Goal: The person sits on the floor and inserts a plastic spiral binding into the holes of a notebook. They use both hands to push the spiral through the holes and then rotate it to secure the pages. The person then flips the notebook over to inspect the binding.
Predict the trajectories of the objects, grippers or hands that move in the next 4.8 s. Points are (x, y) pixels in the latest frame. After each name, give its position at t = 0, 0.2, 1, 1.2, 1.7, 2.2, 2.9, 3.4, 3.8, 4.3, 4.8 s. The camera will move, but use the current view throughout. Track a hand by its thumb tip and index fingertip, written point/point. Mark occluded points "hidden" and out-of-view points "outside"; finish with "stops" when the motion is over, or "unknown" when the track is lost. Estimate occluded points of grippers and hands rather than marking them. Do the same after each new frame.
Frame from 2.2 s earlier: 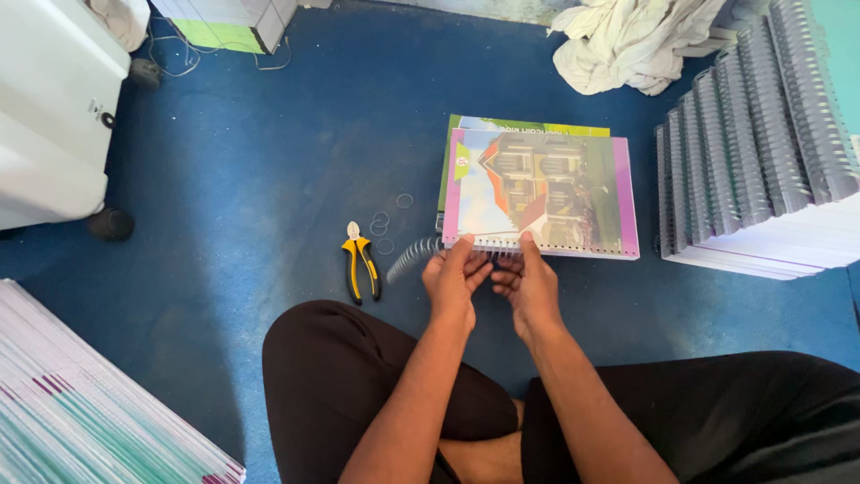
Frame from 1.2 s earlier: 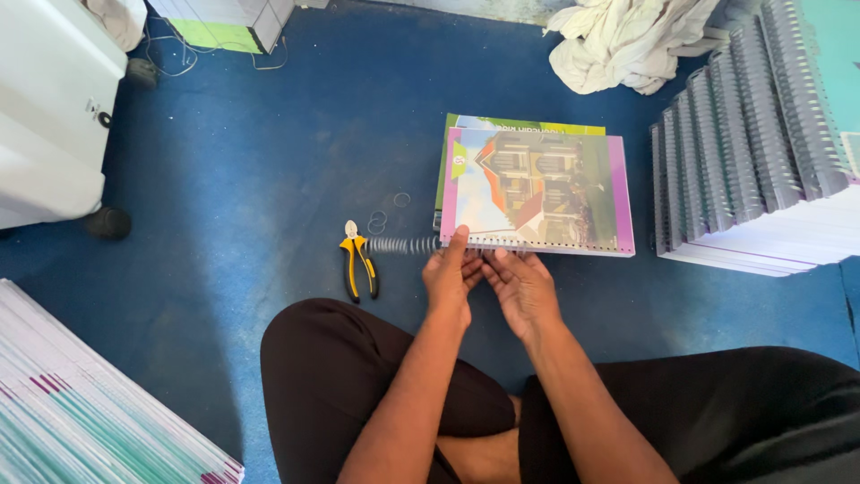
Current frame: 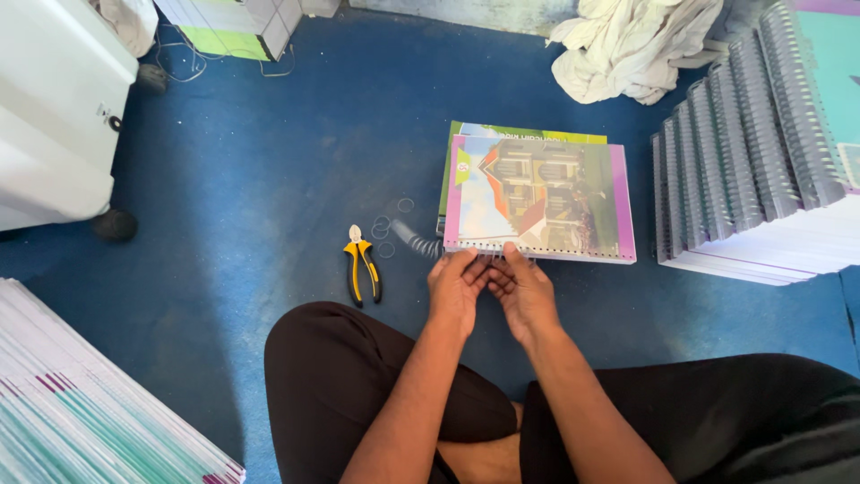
left hand: (469, 247)/(468, 246) (469, 244)/(470, 251) (469, 246)/(467, 247) (468, 239)/(464, 252) (466, 250)/(467, 249) (464, 240)/(468, 245) (466, 245)/(468, 246) (465, 241)/(469, 244) (467, 245)/(468, 247) (454, 238)/(463, 238) (460, 233)/(462, 250)
right hand: (511, 246)/(505, 254) (510, 249)/(504, 252) (513, 246)/(503, 252) (502, 256)/(505, 247) (514, 245)/(507, 259) (531, 243)/(516, 252) (535, 243)/(518, 253) (540, 243)/(521, 255) (528, 246)/(522, 242) (522, 242)/(518, 254) (512, 249)/(512, 249)

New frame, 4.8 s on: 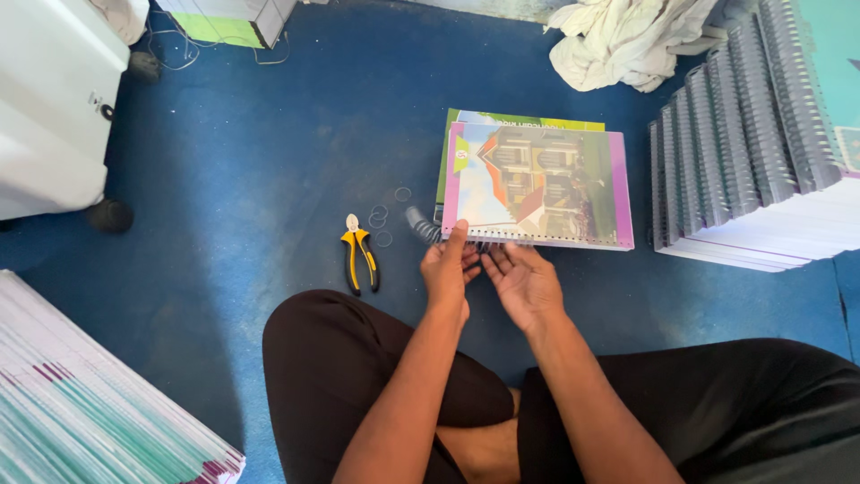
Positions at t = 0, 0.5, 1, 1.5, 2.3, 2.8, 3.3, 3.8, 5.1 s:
left hand: (460, 224)/(462, 242) (467, 237)/(471, 232) (457, 227)/(469, 232) (465, 227)/(466, 245) (459, 225)/(460, 244) (473, 236)/(469, 234) (458, 241)/(458, 236) (459, 238)/(454, 235) (455, 235)/(442, 232)
right hand: (512, 240)/(512, 240) (518, 228)/(506, 242) (509, 237)/(505, 243) (514, 244)/(504, 239) (539, 232)/(520, 236) (544, 234)/(520, 241) (545, 234)/(522, 244) (548, 235)/(523, 244) (522, 238)/(515, 231)

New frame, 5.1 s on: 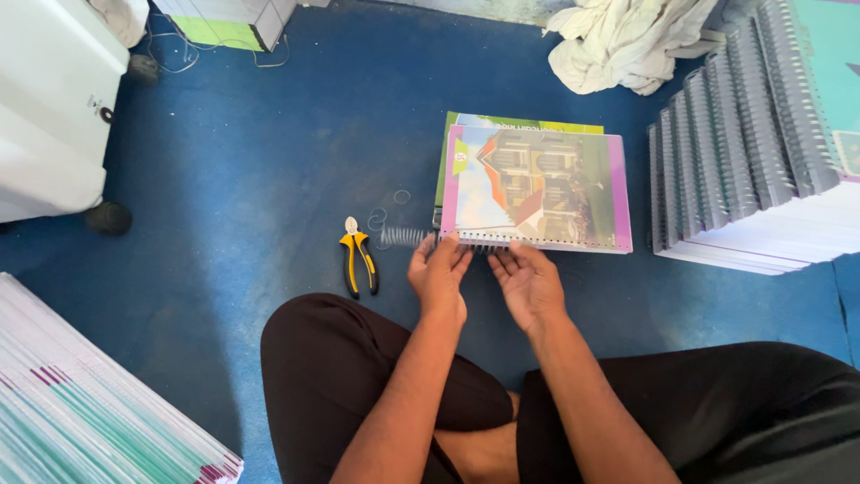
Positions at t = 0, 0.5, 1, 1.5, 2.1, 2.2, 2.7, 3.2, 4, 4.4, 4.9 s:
left hand: (451, 238)/(438, 235) (459, 240)/(446, 229) (462, 232)/(461, 239) (456, 235)/(451, 240) (463, 242)/(459, 236) (462, 242)/(461, 239) (452, 236)/(459, 238) (458, 230)/(457, 248) (473, 246)/(465, 239) (471, 236)/(467, 237) (469, 239)/(468, 234)
right hand: (517, 241)/(511, 234) (516, 233)/(514, 243) (503, 246)/(505, 237) (513, 237)/(504, 239) (512, 235)/(504, 250) (511, 241)/(500, 244) (513, 240)/(503, 252) (539, 238)/(519, 241) (540, 234)/(517, 248) (525, 240)/(517, 236) (535, 231)/(517, 240)

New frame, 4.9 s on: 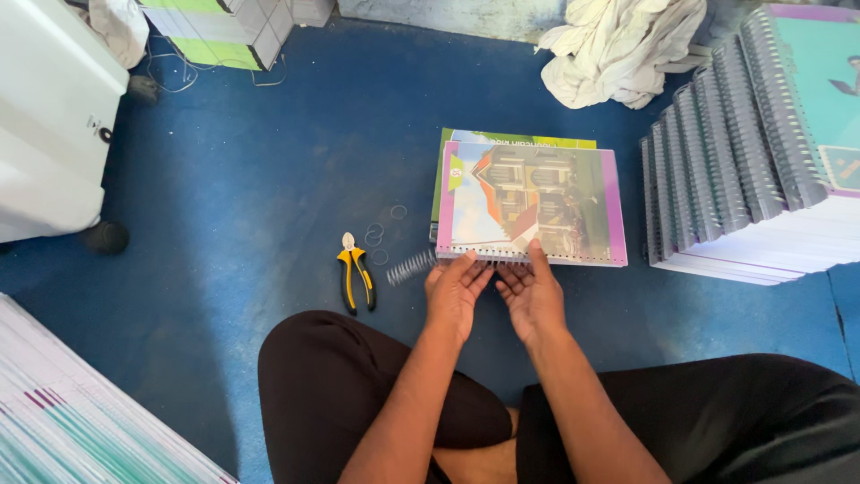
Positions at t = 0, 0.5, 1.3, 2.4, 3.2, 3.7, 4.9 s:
right hand: (535, 244)/(517, 253) (516, 255)/(515, 253) (509, 260)/(512, 256) (515, 251)/(509, 259) (537, 248)/(518, 255) (543, 243)/(518, 269) (521, 256)/(517, 249)

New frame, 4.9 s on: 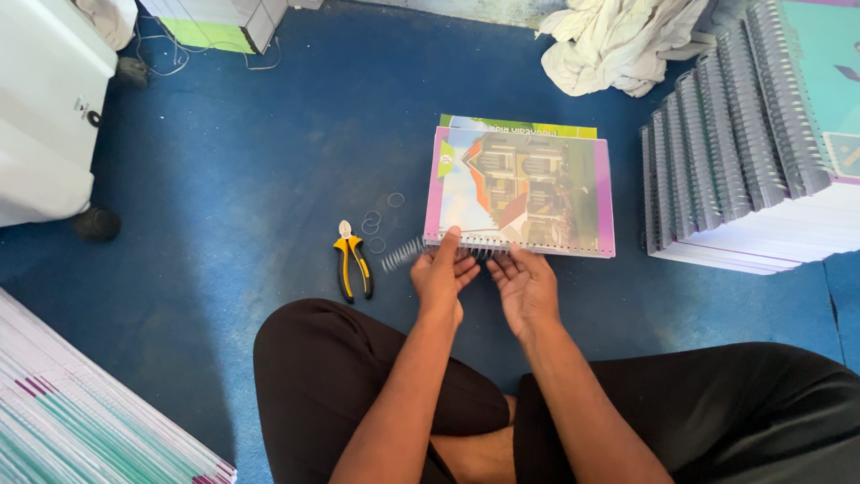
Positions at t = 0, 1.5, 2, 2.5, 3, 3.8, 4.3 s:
right hand: (518, 244)/(515, 237) (511, 245)/(505, 241) (509, 241)/(506, 245) (505, 245)/(505, 241) (516, 237)/(505, 242) (533, 235)/(512, 237) (547, 235)/(518, 240)

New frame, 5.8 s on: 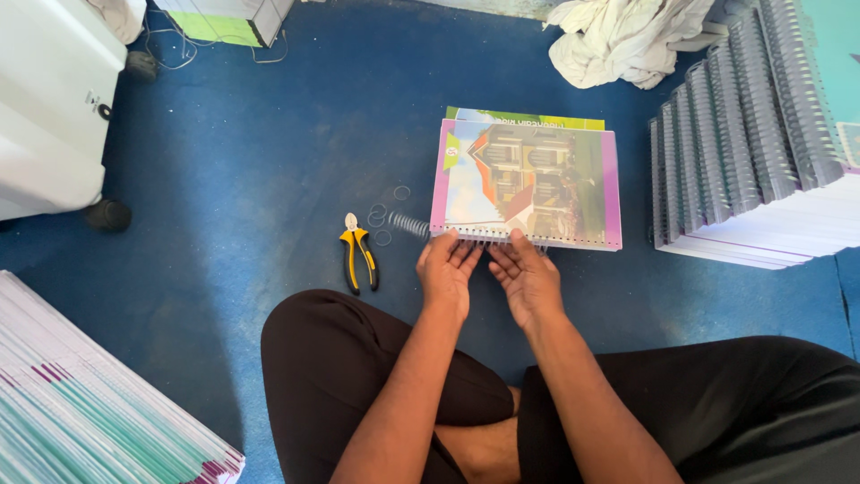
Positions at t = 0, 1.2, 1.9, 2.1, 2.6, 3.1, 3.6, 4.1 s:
right hand: (518, 233)/(511, 239) (510, 236)/(508, 234) (517, 236)/(512, 236) (519, 230)/(512, 240) (516, 237)/(515, 234) (553, 234)/(524, 227) stops

